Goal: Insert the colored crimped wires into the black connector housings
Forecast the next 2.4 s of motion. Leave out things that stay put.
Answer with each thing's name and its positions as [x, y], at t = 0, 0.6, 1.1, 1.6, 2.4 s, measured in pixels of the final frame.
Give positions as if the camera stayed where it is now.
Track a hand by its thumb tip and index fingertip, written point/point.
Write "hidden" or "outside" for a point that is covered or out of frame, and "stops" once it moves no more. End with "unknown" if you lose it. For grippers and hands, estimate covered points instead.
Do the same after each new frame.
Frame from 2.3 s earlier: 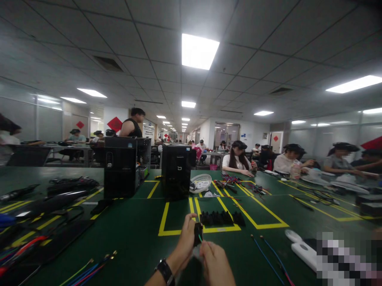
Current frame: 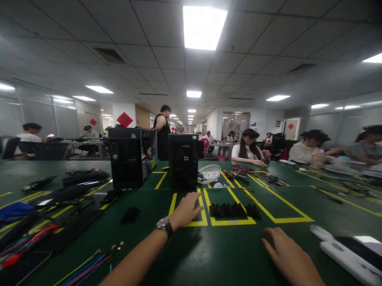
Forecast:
black connector housing: [215, 211] [205, 217] [189, 226] [177, 241] [187, 241]
blue crimped wire: [277, 241] [249, 208] [205, 225] [191, 237] [189, 245]
left hand: [202, 208]/[201, 195] [212, 226]/[209, 210] [197, 239]/[193, 213] [177, 237]/[180, 217] [190, 241]/[187, 216]
right hand: [266, 242]/[264, 237] [245, 216]/[242, 221] [204, 225]/[205, 230] [194, 234]/[196, 239] [194, 239]/[196, 247]

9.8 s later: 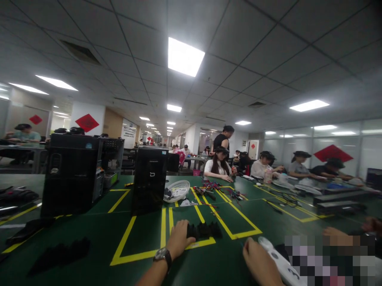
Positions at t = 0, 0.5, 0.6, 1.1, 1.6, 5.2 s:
black connector housing: [192, 232] [150, 257] [149, 259] [146, 264] [146, 266] [175, 231]
blue crimped wire: [199, 257] [169, 251] [153, 255] [150, 273] [150, 271] [176, 238]
left hand: [195, 241]/[192, 229] [160, 271]/[152, 248] unknown
right hand: [248, 246]/[247, 252] [165, 248]/[168, 253] [154, 254]/[160, 258] [155, 269]/[158, 276] [151, 271]/[158, 279] [175, 236]/[175, 255]

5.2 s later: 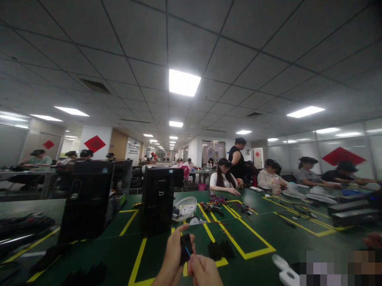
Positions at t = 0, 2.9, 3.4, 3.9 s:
black connector housing: [186, 247] hidden [114, 266] [114, 266]
black connector housing: [214, 251] [214, 251] [212, 248] [196, 267]
left hand: [185, 226]/[189, 224] [116, 270]/[130, 246] [214, 253]/[208, 237] outside/[196, 258]

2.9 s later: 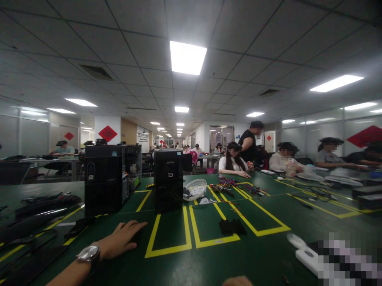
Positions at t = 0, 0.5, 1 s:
black connector housing: [226, 227] [226, 227] [210, 244]
left hand: [135, 243]/[146, 223] [227, 232]/[220, 217] [214, 261]/[209, 236]

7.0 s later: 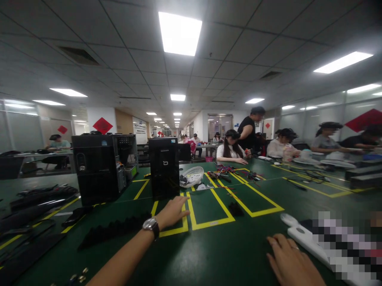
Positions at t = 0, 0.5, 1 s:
black connector housing: [236, 210] [238, 208] [184, 245]
left hand: [190, 212]/[191, 198] [240, 218]/[236, 206] [197, 259]/[185, 221]

